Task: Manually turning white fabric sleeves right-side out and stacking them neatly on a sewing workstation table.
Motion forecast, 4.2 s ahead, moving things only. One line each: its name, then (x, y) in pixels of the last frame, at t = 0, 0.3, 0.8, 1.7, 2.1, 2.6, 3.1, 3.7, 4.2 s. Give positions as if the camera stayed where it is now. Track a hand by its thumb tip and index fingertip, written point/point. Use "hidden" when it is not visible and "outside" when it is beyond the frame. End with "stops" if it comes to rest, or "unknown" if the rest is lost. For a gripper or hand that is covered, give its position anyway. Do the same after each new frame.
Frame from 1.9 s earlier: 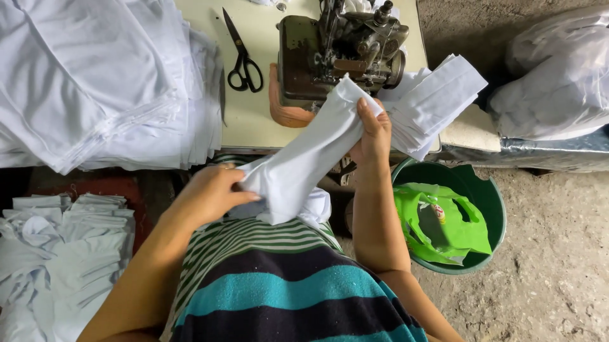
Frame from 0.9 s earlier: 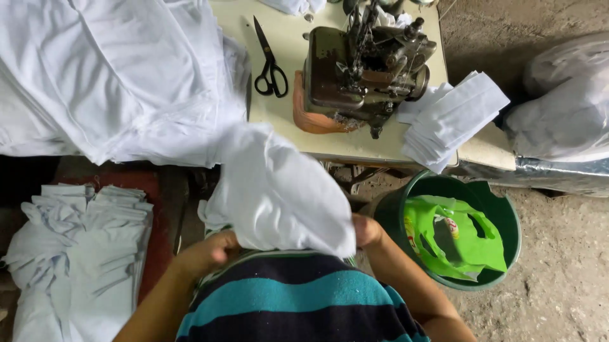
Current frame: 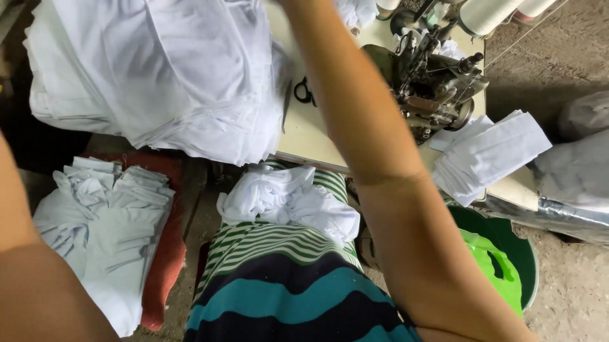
white fabric garment piece: (157, 43) (159, 58) (161, 44) stops
white fabric garment piece: (265, 193) (265, 193) (272, 187) (377, 142) (393, 122) (365, 166) (315, 167) (378, 161) (503, 111)
right hand: outside (234, 54)/(241, 32) (339, 202)/(302, 163) (408, 138)/(407, 136) (461, 123)/(442, 112) (445, 176)/(408, 114) (336, 171)/(348, 149) (439, 163)/(438, 147) (562, 67)/(571, 80)

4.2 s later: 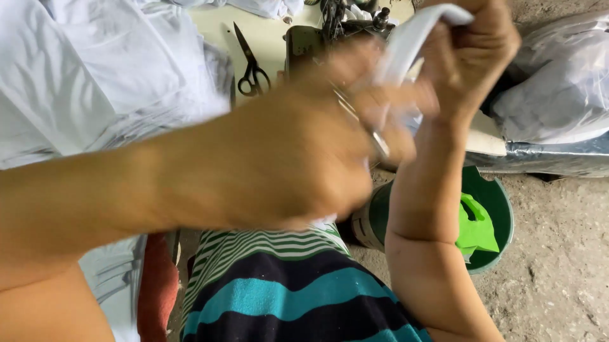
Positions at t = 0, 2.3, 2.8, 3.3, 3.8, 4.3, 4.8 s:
white fabric garment piece: (400, 62) (281, 103) (308, 158) (313, 156) (310, 149) (303, 138) (303, 115)
left hand: (375, 154)/(341, 162) (309, 31)/(314, 28) (324, 91)/(319, 86) (325, 96)/(332, 83) (331, 94)/(332, 88) (328, 99)/(330, 87) (328, 98)/(330, 90)
right hand: (422, 8)/(430, 17) (318, 163)/(322, 153) (312, 192)/(313, 191) (329, 188)/(330, 178) (322, 180)/(324, 173) (321, 159)/(322, 156) (324, 132)/(322, 135)

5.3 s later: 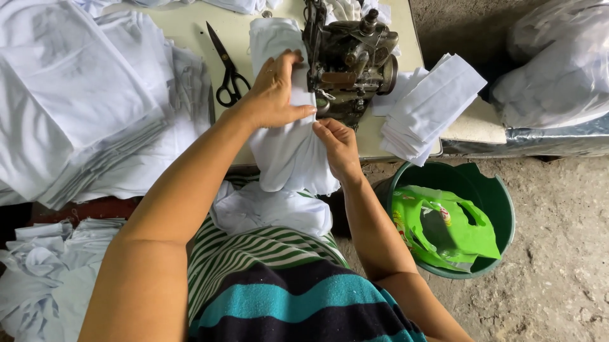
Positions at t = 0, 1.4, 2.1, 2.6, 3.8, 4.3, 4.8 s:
white fabric garment piece: (290, 128) (288, 106) (283, 111) (296, 133) (297, 128) (310, 127) (299, 118)
left hand: (314, 112)/(296, 65) (313, 182)/(298, 163) (266, 154)/(273, 149) (256, 184)/(252, 172) (341, 209)/(344, 207) (269, 117)/(277, 132) (268, 79)/(252, 83)
right hand: (316, 124)/(311, 127) (318, 203)/(327, 205) (352, 150)/(338, 138) (328, 190)/(333, 188) (345, 203)/(346, 206) (370, 192)/(385, 175) (326, 200)/(327, 195)

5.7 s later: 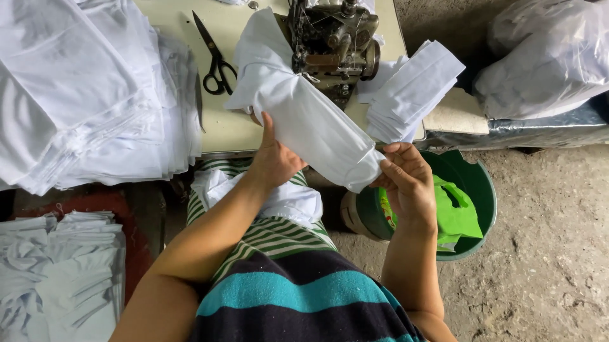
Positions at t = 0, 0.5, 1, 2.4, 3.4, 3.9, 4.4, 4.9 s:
white fabric garment piece: (295, 109) (271, 102) (272, 94) (258, 63) (267, 56) (264, 41) (271, 103) (276, 160)
left hand: (264, 100)/(293, 119) (231, 70)/(215, 64) (300, 93)/(298, 80) (297, 96)/(299, 84) (256, 1)/outside unknown
right hand: (383, 161)/(387, 148) (303, 188)/(303, 183) (322, 188)/(321, 187) (292, 145)/(292, 144) (308, 102)/(299, 91) (299, 94)/(293, 90) (293, 96)/(296, 83) (303, 101)/(300, 111)

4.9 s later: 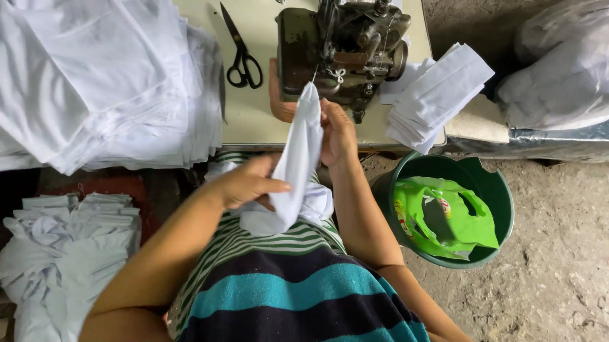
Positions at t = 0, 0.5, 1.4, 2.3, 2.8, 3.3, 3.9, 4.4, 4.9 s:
white fabric garment piece: (295, 161) (335, 160) (212, 248) (136, 205) (39, 72) (53, 78) (52, 74) (45, 82) (59, 84)
left hand: (291, 186)/(294, 168) (333, 175)/(330, 181) outside outside outside (7, 131)/outside (54, 141)/(52, 130) (127, 109)/(102, 82) (127, 95)/(138, 92)
right hand: (326, 103)/(322, 113) (343, 99)/(338, 106) (380, 193)/(363, 187) (237, 119)/(231, 108) (105, 10)/outside (145, 61)/(140, 42) (147, 72)/(148, 73) (155, 77)/(143, 81) (194, 86)/(179, 86)

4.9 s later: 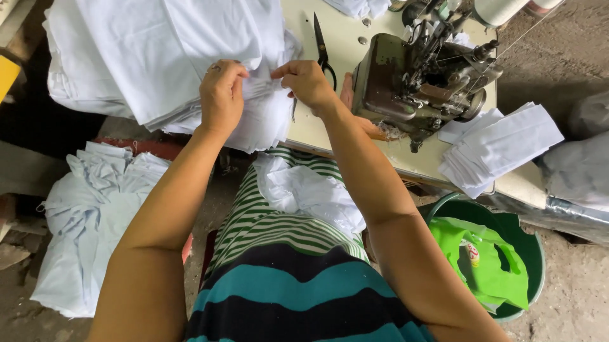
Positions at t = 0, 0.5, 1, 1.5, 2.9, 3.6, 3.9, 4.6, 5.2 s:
white fabric garment piece: (181, 52) (178, 51) (178, 52) (177, 52) (180, 53) (182, 50) (184, 55) (197, 58) (197, 58)
white fabric garment piece: (306, 193) (306, 193) (306, 193) (306, 193) (306, 193) (306, 193) (306, 193) (328, 196) (338, 175)
left hand: (231, 76)/(243, 76) (245, 76)/(248, 73) (256, 82)/(250, 75) (230, 82)/(247, 84) (246, 86)/(252, 74) (239, 76)/(240, 73) (249, 65)/(246, 73) (296, 174)/(295, 172) (353, 140)/(367, 112)
right hand: (287, 82)/(273, 79) (267, 71)/(293, 83) (263, 76)/(268, 81) (282, 83)/(270, 83) (269, 87)/(284, 90) (259, 67)/(273, 76) (301, 106)/(315, 121) (369, 173)/(371, 177) (408, 183)/(399, 196)

